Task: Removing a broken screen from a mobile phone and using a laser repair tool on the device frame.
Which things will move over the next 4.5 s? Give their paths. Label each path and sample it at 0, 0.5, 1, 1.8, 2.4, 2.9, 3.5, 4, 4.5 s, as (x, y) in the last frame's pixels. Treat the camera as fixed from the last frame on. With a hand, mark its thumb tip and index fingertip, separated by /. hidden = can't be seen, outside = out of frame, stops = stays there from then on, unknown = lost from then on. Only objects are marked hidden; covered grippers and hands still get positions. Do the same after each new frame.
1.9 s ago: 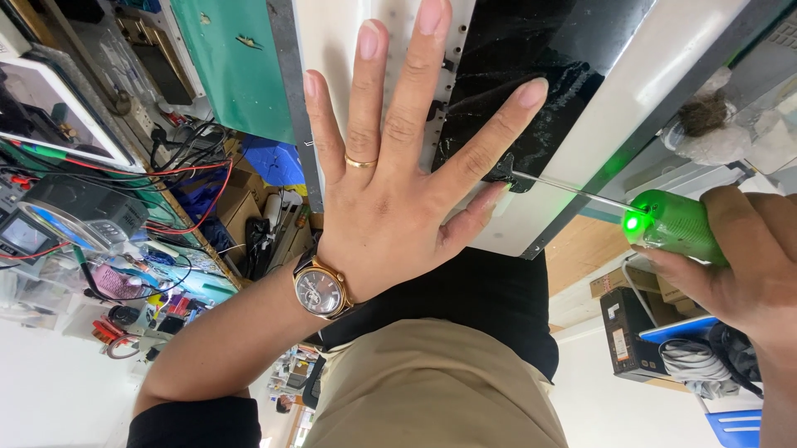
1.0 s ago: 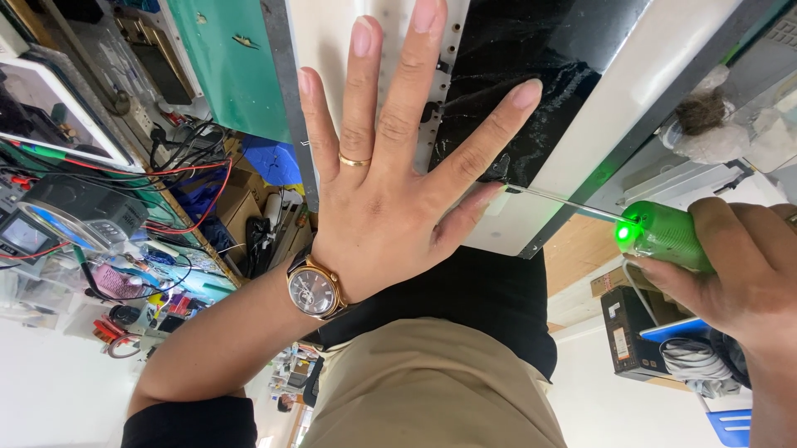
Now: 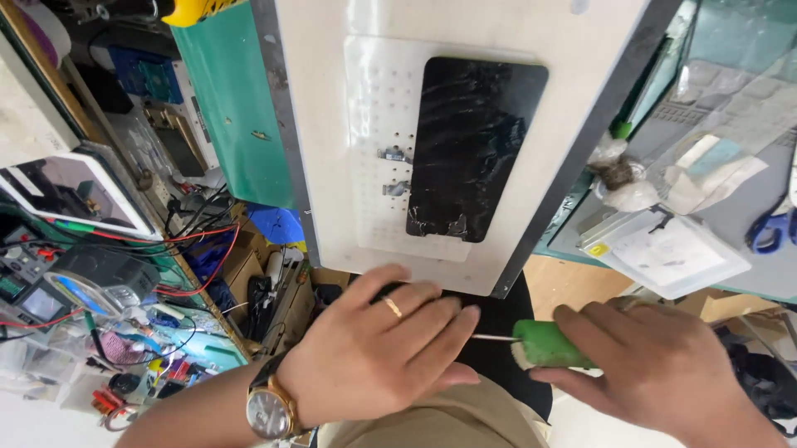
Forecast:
green rotary tool with metal rod: (548, 345) (552, 378) (643, 339) (626, 267) (623, 291) (598, 271) (591, 261) (586, 263) (585, 267)
left hand: (475, 369)/(462, 322) (453, 408)/(406, 400) (344, 363)/(330, 376) (244, 155)/(170, 103) (233, 134)/(205, 122) (481, 211)/(462, 197) (383, 172)/(466, 160) (337, 175)/(462, 164) (347, 179)/(467, 162)
right hand: (536, 374)/(565, 326) (553, 430)/(564, 365) (658, 397)/(645, 309) (603, 297)/(635, 243) (600, 313)/(629, 267) (577, 291)/(620, 257) (571, 288)/(613, 238) (564, 292)/(608, 242) (566, 298)/(611, 248)

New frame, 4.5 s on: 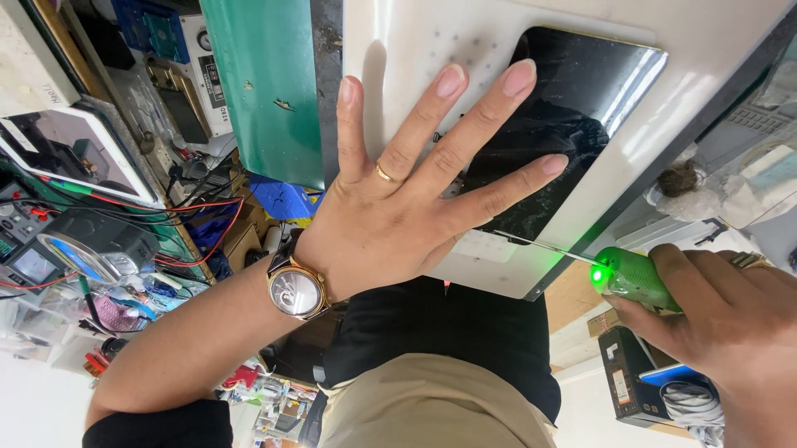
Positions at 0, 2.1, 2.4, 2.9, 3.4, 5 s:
green rotary tool with metal rod: (633, 277) (688, 378) (681, 367) (688, 366) (692, 362) hidden
black phone screen: (550, 133) (550, 133) (550, 133) (555, 190) (554, 197) (459, 212)
left hand: (409, 168)/(562, 160) (350, 171)/(304, 183) (526, 219)/(498, 217) (667, 215)/(779, 163) (673, 211)/(701, 170) (356, 166)/(369, 132)
right hand: (608, 309)/(663, 260) (678, 415)/(693, 340) (670, 403)/(684, 339) (677, 391)/(694, 325) (679, 385)/(698, 322) unknown

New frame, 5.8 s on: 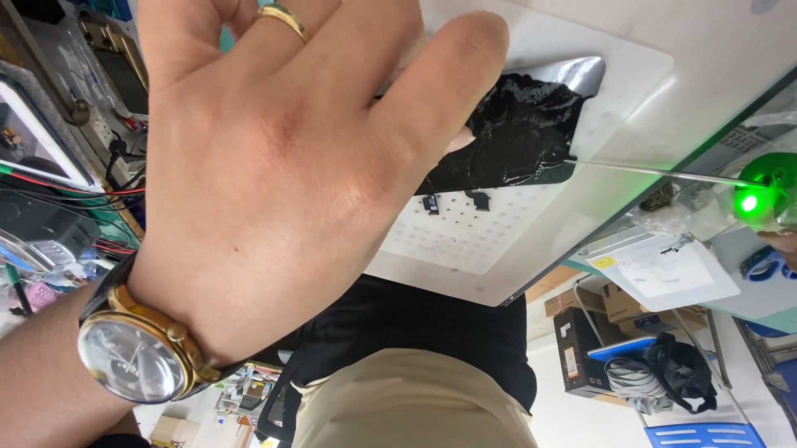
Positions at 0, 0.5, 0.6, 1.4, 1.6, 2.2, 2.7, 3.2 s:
green rotary tool with metal rod: hidden hidden (728, 241) (744, 313) (733, 303) (699, 252) (691, 258) (690, 264)
black phone screen: (479, 137) (469, 132) (472, 135) (550, 261) (516, 232) (477, 196) (420, 186) (420, 186)
left hand: (437, 98)/(415, 59) (468, 93)/(415, 62) (477, 93)/(412, 61) (536, 259)/(445, 262) (504, 236)/(421, 243) (396, 203)/(519, 172) (425, 199)/(505, 162) (427, 201)/(503, 160)

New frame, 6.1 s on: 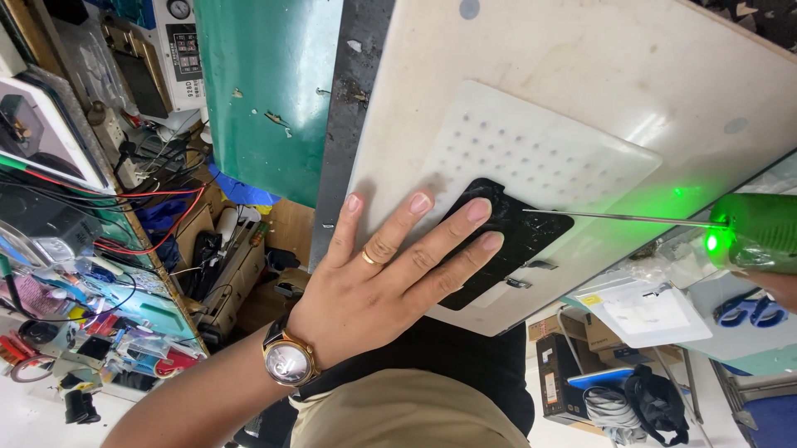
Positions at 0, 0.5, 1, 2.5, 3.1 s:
green rotary tool with metal rod: hidden hidden (660, 328) (644, 318) (658, 308)
left hand: (451, 258)/(497, 234) (456, 257)/(498, 232) (459, 261)/(490, 237) (456, 245)/(485, 234) (472, 249)/(482, 234)

